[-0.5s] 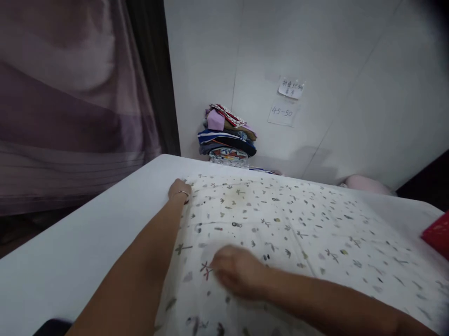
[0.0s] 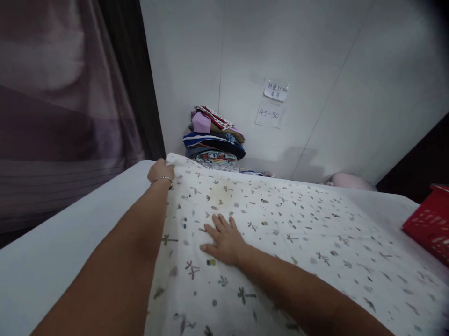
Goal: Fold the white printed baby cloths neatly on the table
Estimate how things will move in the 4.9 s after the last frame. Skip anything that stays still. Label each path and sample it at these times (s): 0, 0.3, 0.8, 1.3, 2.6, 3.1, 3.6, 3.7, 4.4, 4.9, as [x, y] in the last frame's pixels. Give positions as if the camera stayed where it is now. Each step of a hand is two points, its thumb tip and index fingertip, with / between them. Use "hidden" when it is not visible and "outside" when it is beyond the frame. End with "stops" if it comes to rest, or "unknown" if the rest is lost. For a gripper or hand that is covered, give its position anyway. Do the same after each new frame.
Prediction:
white printed baby cloth: [284, 247] [284, 246] [286, 244] [278, 258] [271, 226] [276, 223] [275, 223] [307, 235] [296, 236] [304, 239]
left hand: [176, 168]/[168, 169] [178, 185]/[164, 183] [183, 199]/[174, 191] [198, 260]/[195, 234] unknown
right hand: [201, 248]/[205, 225] [201, 246]/[205, 223] [215, 214]/[220, 201] [284, 250]/[285, 231] outside outside outside unknown

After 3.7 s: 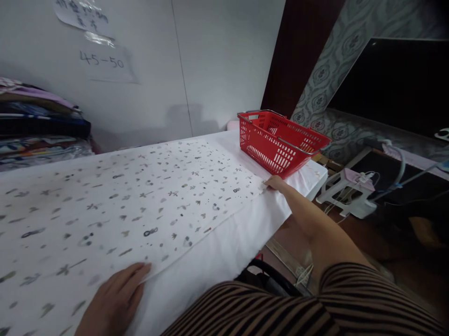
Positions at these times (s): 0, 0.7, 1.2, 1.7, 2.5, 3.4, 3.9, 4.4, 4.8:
white printed baby cloth: [128, 196] [119, 202] [119, 201] [101, 205] [126, 204] [132, 205] [133, 206] stops
left hand: [139, 287]/[152, 264] [182, 251]/[185, 246] [188, 248]/[189, 243] [169, 224]/[166, 215] [146, 198]/[138, 192] [135, 178]/[125, 174] [131, 175]/[118, 172] [130, 175]/[117, 172] unknown

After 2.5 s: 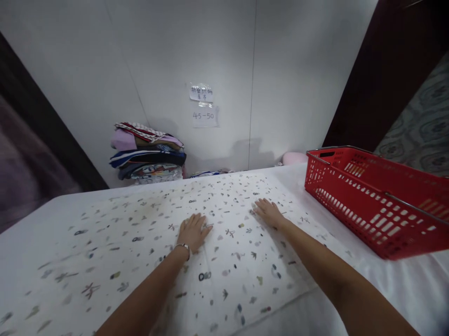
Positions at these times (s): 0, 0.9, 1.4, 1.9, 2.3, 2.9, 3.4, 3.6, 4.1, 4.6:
white printed baby cloth: [195, 229] [198, 228] [198, 229] [198, 227] [200, 228] [189, 228] [193, 233] [195, 235] [195, 243] [191, 245]
left hand: [210, 227]/[205, 217] [205, 203]/[199, 197] [203, 199]/[195, 194] [202, 199]/[194, 194] unknown
right hand: [254, 210]/[254, 205] [239, 189]/[240, 186] [240, 185]/[242, 180] [252, 185]/[256, 181] [267, 188]/[268, 184] unknown

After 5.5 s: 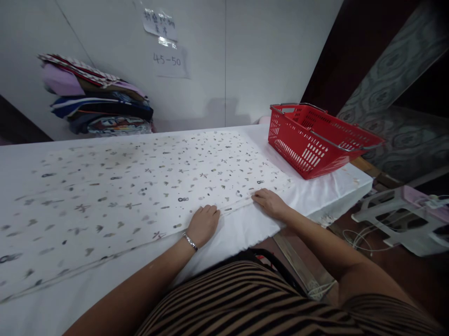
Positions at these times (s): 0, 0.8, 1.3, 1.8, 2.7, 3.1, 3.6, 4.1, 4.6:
left hand: [217, 217]/[217, 218] [212, 215]/[216, 213] [220, 212]/[224, 211] [238, 200]/[240, 201] [239, 198]/[241, 197] [236, 203]/[241, 204] [237, 206]/[246, 203] [240, 210]/[245, 207] [242, 213]/[243, 207]
right hand: [257, 202]/[251, 200] [257, 198]/[252, 197] [257, 200]/[253, 201] [258, 203]/[252, 199] [286, 186]/[282, 185] [289, 184]/[286, 184] [291, 185]/[287, 186] [293, 187]/[289, 188] [246, 218]/[240, 203]

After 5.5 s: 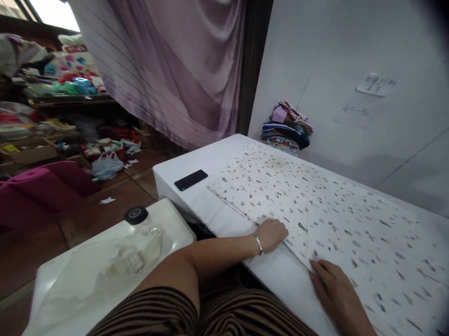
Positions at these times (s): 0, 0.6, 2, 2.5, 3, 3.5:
left hand: [281, 236]/[282, 236] [247, 210]/[251, 210] [207, 184]/[207, 186] [208, 180]/[208, 184] [205, 182]/[204, 181] [202, 180]/[201, 180]
right hand: [312, 276]/[310, 263] [288, 249]/[282, 242] [274, 238]/[269, 231] [273, 238]/[269, 232] [271, 237]/[266, 232] [272, 236]/[266, 239]

